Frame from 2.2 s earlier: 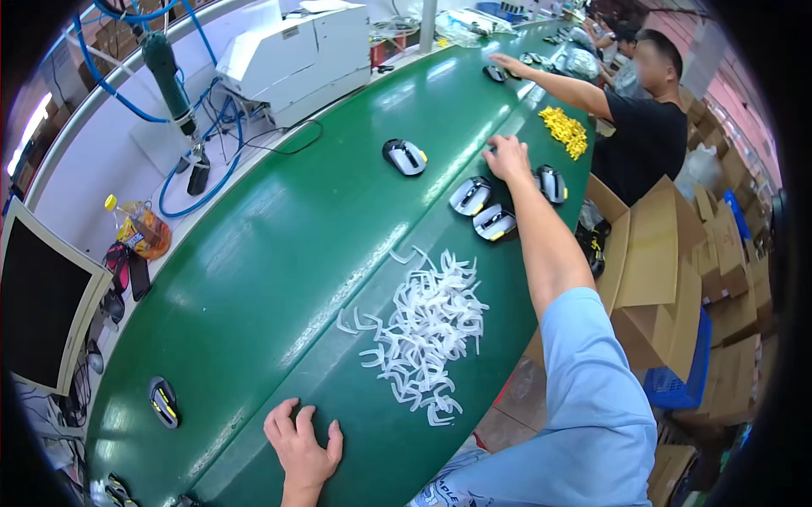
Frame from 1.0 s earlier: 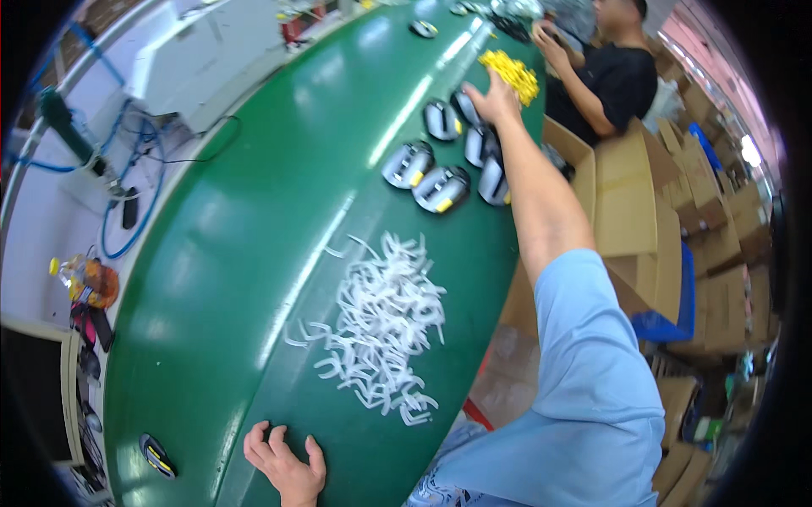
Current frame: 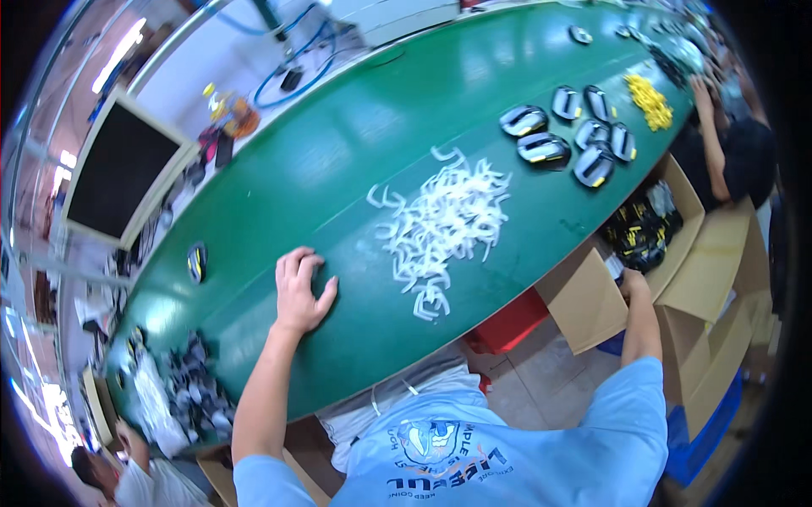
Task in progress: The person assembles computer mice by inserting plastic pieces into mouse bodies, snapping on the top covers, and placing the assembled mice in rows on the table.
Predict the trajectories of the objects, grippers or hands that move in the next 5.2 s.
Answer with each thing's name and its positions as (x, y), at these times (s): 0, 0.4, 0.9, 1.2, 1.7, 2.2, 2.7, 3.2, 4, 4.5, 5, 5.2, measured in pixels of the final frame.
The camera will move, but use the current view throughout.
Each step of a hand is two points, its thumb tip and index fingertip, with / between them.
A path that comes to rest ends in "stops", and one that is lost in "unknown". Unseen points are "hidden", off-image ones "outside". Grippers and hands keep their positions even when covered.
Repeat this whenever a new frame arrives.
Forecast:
black and yellow mouse body: hidden (623, 221) (339, 348) (291, 328) (304, 353) (307, 344) (313, 346) (302, 349) (302, 349) (300, 352) (304, 349) (320, 350)
gray curved mouse cover: hidden hidden hidden hidden hidden hidden hidden hidden (208, 362) (291, 313) (299, 342) (304, 335)
white curved plastic piece: hidden hidden hidden hidden (387, 188) (301, 345) hidden hidden hidden hidden hidden hidden
left hand: (330, 275)/(319, 256) (331, 278)/(315, 262) (344, 378)/(314, 331) (316, 355)/(279, 337) (320, 367)/(282, 322) (324, 352)/(284, 322) (321, 355)/(296, 334) (270, 345)/(231, 329) (195, 360)/(200, 356) (282, 353)/(268, 341) (310, 377)/(276, 347) (316, 364)/(281, 334)
right hand: (618, 288)/(622, 277) (639, 229)/(642, 218) (381, 336)/(363, 333) (447, 268)/(443, 256) (389, 188)/(398, 183) (313, 340)/(310, 334) (328, 351)/(304, 341) (346, 351)/(312, 321) (320, 366)/(298, 352) (298, 306)/(293, 284) (304, 347)/(318, 346) (310, 331)/(326, 329)

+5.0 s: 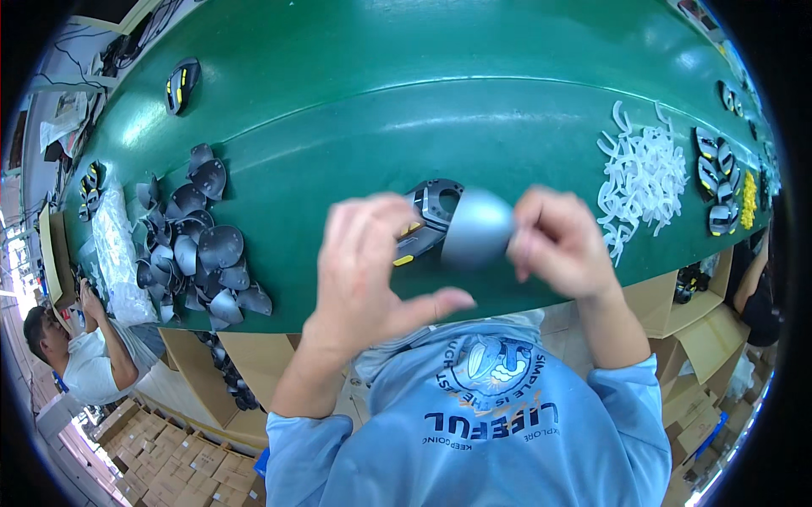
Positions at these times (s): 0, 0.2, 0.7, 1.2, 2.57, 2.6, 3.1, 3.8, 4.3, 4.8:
gray curved mouse cover: (478, 229) (450, 207) (450, 224) (458, 229) (465, 218) (464, 214) (484, 198) (471, 211) (468, 216) (463, 215)
left hand: (458, 284)/(421, 219) (437, 252)/(410, 192) (423, 246)/(413, 193) (420, 247)/(412, 193) (429, 245)/(408, 188) (430, 244)/(408, 188) (430, 245)/(408, 186) (430, 253)/(413, 186) stops
right hand: (501, 247)/(511, 249) (470, 209)/(486, 212) (454, 240)/(433, 191) (466, 204)/(441, 194) (457, 237)/(432, 194) (451, 239)/(424, 194) (475, 222)/(450, 168) (464, 244)/(445, 183) (462, 247)/(440, 188) (462, 240)/(441, 181)

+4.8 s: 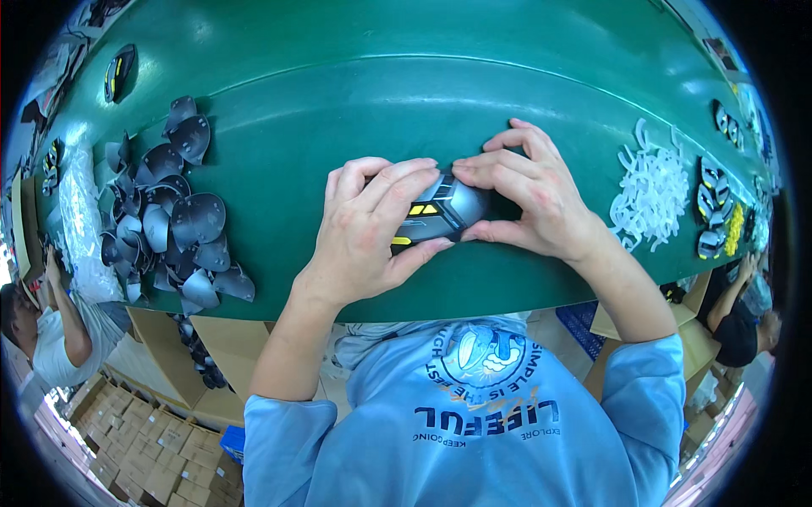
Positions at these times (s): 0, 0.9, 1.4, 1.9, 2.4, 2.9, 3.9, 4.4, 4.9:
black and yellow mouse body: (433, 209) (425, 208) (431, 203) (395, 123) (245, 3) stops
gray curved mouse cover: (469, 203) (460, 199) (457, 208) (420, 110) outside stops
left hand: (438, 240)/(432, 172) (443, 205)/(355, 178) (441, 239)/(412, 173) (411, 153)/(382, 87) (407, 222)/(405, 169) (465, 304)/(489, 231) (487, 278)/(534, 241) (529, 297)/(562, 256) (468, 240)/(476, 180)
right hand: (473, 231)/(461, 166) (453, 221)/(451, 165) (449, 229)/(445, 169) (461, 198)/(462, 147) (693, 196)/(707, 186) (653, 283)/(653, 284) (629, 165)/(625, 155) (637, 284)/(629, 267) (584, 243)/(591, 223)

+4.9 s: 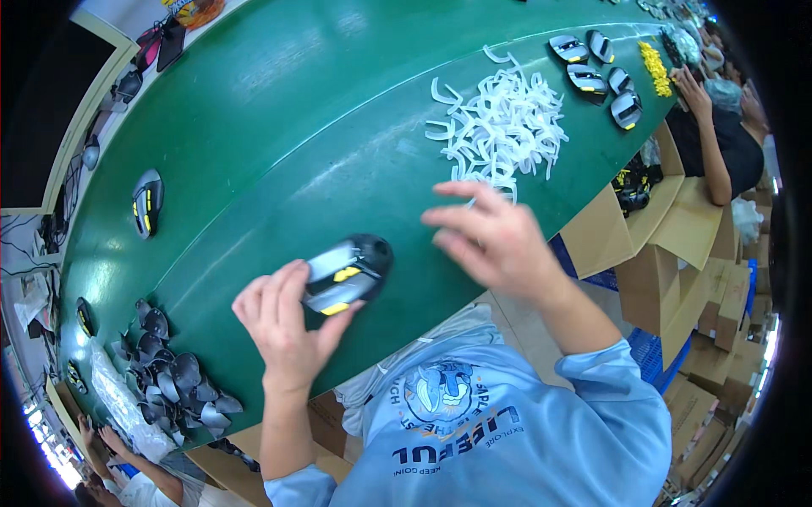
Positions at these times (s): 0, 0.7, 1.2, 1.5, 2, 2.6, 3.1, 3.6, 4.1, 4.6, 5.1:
black and yellow mouse body: (345, 275) (324, 287) (306, 292) (308, 288) (301, 294) (301, 294) (301, 294) (320, 298) (316, 299) stops
gray curved mouse cover: hidden hidden hidden hidden hidden (270, 295) (329, 287) (327, 292) (326, 286) (340, 277) (334, 271)
white curved plastic piece: hidden (355, 269) (320, 274) hidden hidden hidden hidden hidden hidden hidden hidden
left hand: (349, 302)/(304, 266) (344, 302)/(308, 259) (332, 309)/(332, 279) (338, 306)/(335, 276) (232, 335)/(198, 332) (268, 325)/(278, 312) (344, 327)/(279, 257) (346, 309)/(301, 274) (349, 310)/(301, 273) (336, 291)/(298, 268) (328, 292)/(287, 272)
right hand: (442, 239)/(436, 218) (368, 261)/(370, 254) (351, 281)/(327, 268) (353, 290)/(328, 264) (368, 251)/(343, 202) (300, 278)/(281, 261) (360, 268)/(349, 251) (360, 297)/(320, 269) (367, 301)/(327, 254) (364, 295)/(328, 252) (353, 291)/(319, 251)

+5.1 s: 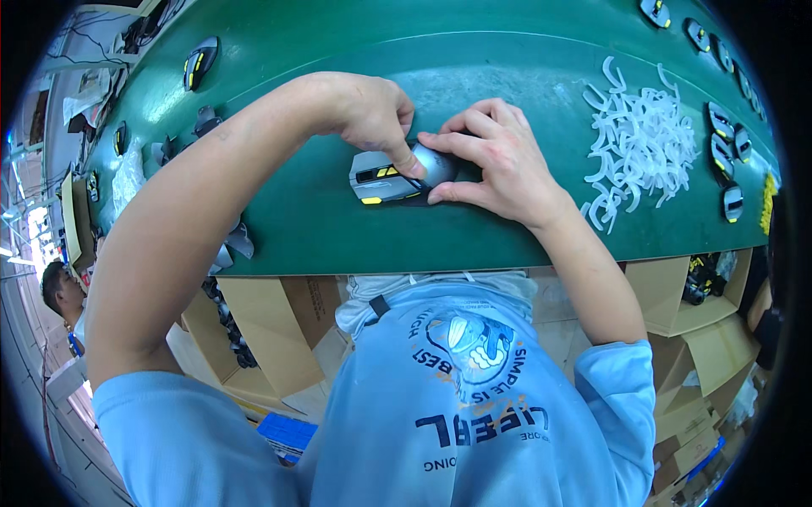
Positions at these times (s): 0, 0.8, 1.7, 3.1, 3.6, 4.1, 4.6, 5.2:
black and yellow mouse body: (400, 175) (299, 6) stops
black and yellow mouse body: hidden hidden hidden (720, 285) (433, 170) (450, 149) (357, 161) (437, 175)
gray curved mouse cover: (434, 165) outside stops
white curved plastic piece: hidden hidden hidden hidden hidden (605, 144) (549, 150) (479, 161)
left hand: (416, 181)/(383, 144) (425, 88)/(394, 33) (436, 277)/(440, 203) (463, 263)/(458, 197) (443, 174)/(444, 176) (425, 177)/(393, 167) (375, 186)/(358, 104) (431, 214)/(432, 137)
right hand: (440, 195)/(431, 139) (502, 241)/(513, 210) (704, 267)/(702, 269) (718, 289)/(721, 287) (584, 187)/(590, 173) (612, 145)/(613, 134) (478, 179)/(479, 162) (489, 178)/(495, 164)

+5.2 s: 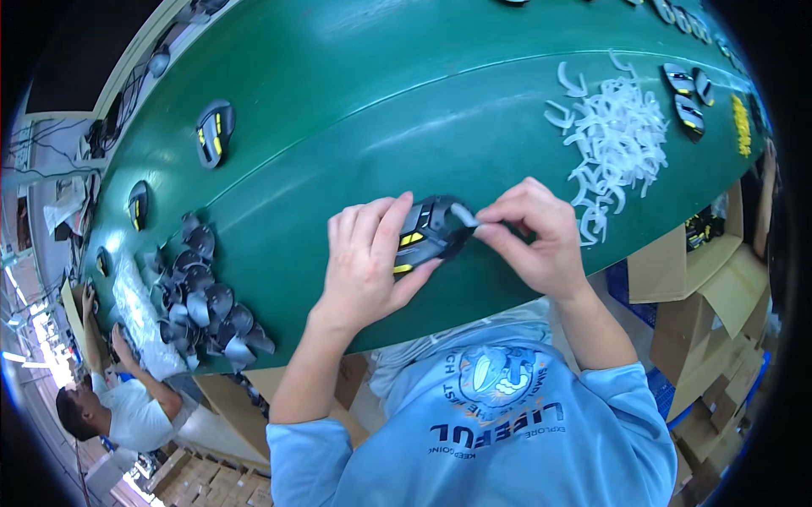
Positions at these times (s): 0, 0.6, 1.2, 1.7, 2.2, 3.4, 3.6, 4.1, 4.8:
black and yellow mouse body: (426, 234) (405, 243) (414, 227) (422, 237) (411, 239) hidden hidden (443, 236) (452, 223)
left hand: (430, 270)/(413, 201) (425, 253)/(398, 201) (424, 241)/(404, 195) (442, 251)/(420, 197) (439, 256)/(414, 198) (424, 256)/(396, 228) (401, 263)/(385, 238) (451, 261)/(426, 208) (460, 245)/(456, 190)
right hand: (477, 227)/(479, 213) (429, 235)/(421, 224) (444, 253)/(420, 216) (428, 225)/(430, 217) (429, 237)/(428, 222) (442, 230)/(438, 217) (453, 231)/(443, 224) (481, 237)/(481, 228) (477, 222)/(478, 210)

